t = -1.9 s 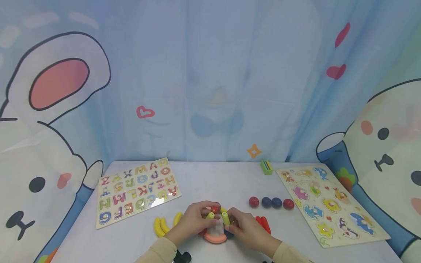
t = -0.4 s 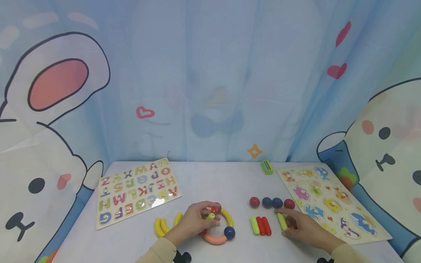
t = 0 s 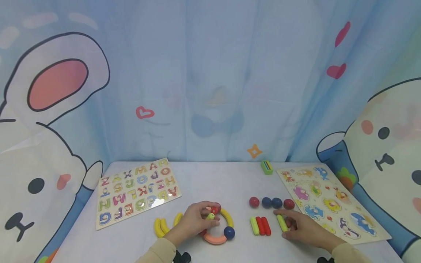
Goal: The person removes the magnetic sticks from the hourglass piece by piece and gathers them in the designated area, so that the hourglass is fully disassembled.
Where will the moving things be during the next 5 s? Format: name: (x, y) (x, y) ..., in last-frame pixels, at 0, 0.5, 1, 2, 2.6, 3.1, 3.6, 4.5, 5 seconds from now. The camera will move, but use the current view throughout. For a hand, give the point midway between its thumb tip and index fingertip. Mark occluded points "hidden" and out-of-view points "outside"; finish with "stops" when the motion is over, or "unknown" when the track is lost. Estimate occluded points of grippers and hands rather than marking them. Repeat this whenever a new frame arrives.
lime green magnetic stick: (210, 217) (209, 217) (209, 217) (213, 218) (214, 218) (215, 220) (215, 221) (227, 221) (227, 221)
red magnetic ball: (203, 232) (203, 232) (203, 232) (206, 234) (210, 234) (212, 234) (211, 235) (223, 234) (229, 233)
blue magnetic ball: (229, 232) (229, 232) (229, 232) (232, 225) (231, 217) (231, 215) (231, 213) (224, 206) (223, 205)
yellow curved magnetic stick: (228, 216) (228, 216) (228, 216) (224, 212) (221, 207) (221, 206) (221, 206) (215, 206) (213, 206)
pink curved magnetic stick: (214, 240) (214, 240) (214, 240) (221, 238) (225, 234) (221, 234) (225, 226) (231, 212) (231, 211)
left hand: (231, 212) (231, 212) (231, 212) (229, 211) (228, 210) (225, 207) (225, 208) (223, 213) (222, 215)
right hand: (286, 221) (288, 220) (293, 220) (240, 222) (240, 216) (232, 222) (225, 228) (238, 225) (236, 222)

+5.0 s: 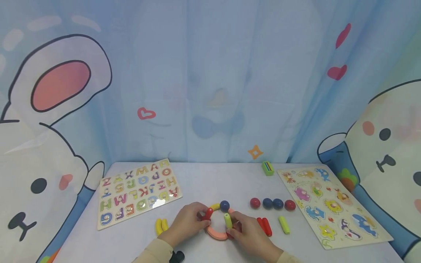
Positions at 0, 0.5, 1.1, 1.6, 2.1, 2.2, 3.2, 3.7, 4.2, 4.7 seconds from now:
lime green magnetic stick: (228, 221) (229, 219) (229, 218) (262, 212) (294, 225) (294, 225) stops
red magnetic stick: (209, 213) (208, 214) (208, 214) (209, 214) (209, 214) (209, 214) (209, 214) (209, 214) (210, 217) (210, 222)
left hand: (222, 216) (223, 216) (223, 216) (223, 216) (223, 216) (223, 216) (223, 217) (223, 217) (224, 221) (223, 227)
right hand: (237, 223) (238, 220) (237, 214) (269, 210) (299, 222) (298, 223) (297, 222) (300, 222) (270, 223) (246, 223)

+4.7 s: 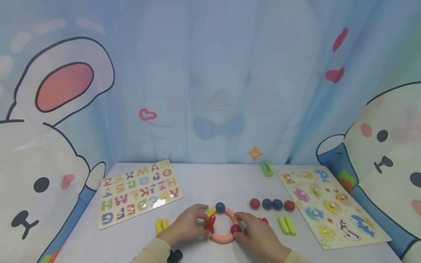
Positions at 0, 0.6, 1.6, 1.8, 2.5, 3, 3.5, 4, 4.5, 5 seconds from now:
red magnetic stick: (210, 222) (213, 225) (217, 221) (217, 222) (217, 222) (237, 210) (297, 216) (299, 225) stops
red magnetic ball: (208, 230) (211, 235) (214, 234) stops
red magnetic ball: (236, 230) (235, 223) (233, 214) (232, 213) (233, 214) stops
blue magnetic ball: (220, 207) (213, 208) (208, 208) stops
yellow curved magnetic stick: (211, 212) (207, 216) (205, 225) stops
pink curved magnetic stick: (232, 215) (225, 210) (221, 206) stops
pink curved magnetic stick: (222, 239) (226, 237) hidden hidden hidden (228, 234) stops
right hand: (245, 223) (244, 217) (228, 222) (227, 223) (227, 222) (244, 208) (301, 215) (302, 224) stops

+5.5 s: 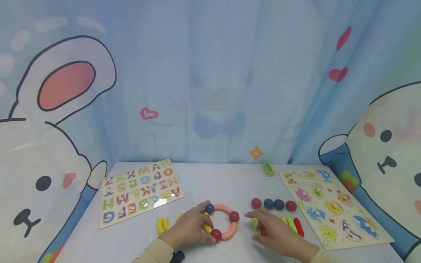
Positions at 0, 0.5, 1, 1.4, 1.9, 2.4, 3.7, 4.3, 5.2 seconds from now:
red magnetic ball: (216, 235) (218, 239) (220, 237) (220, 238) (220, 237) (222, 234) (243, 205) (250, 192) (247, 200)
left hand: (226, 232) (223, 224) (225, 220) (226, 229) (224, 232) stops
right hand: (258, 224) (241, 218) (237, 220) (230, 235) (230, 236) (230, 233) (250, 203) (258, 191) (255, 200)

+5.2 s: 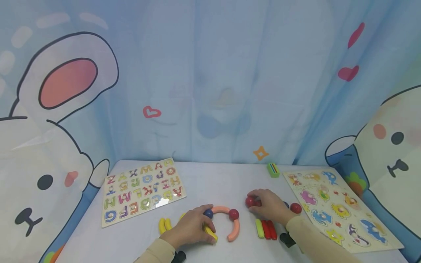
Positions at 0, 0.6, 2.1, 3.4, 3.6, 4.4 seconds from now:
yellow curved magnetic stick: (210, 232) (210, 232) (207, 230) (204, 230) (200, 230) (183, 225)
left hand: (227, 235) (227, 235) (224, 231) (224, 231) (220, 228) (202, 224)
right hand: (259, 201) (258, 198) (238, 217) stops

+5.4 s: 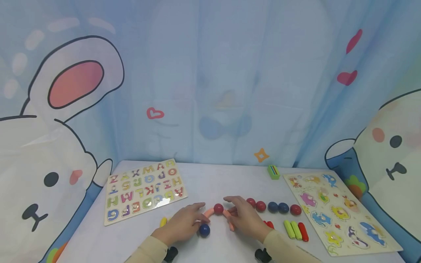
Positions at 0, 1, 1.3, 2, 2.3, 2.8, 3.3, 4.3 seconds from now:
red magnetic ball: (218, 209) (209, 210) stops
blue magnetic ball: (204, 230) (216, 237) (217, 236) (217, 236) (217, 236) (218, 236) (240, 213) (257, 193)
pink curved magnetic stick: (208, 214) (206, 227) stops
pink curved magnetic stick: (230, 219) (223, 211) stops
left hand: (217, 221) (222, 231) (223, 231) (224, 227) stops
right hand: (236, 206) (225, 235) (225, 235) (225, 234) (225, 235) (226, 234) (247, 211) (266, 192)

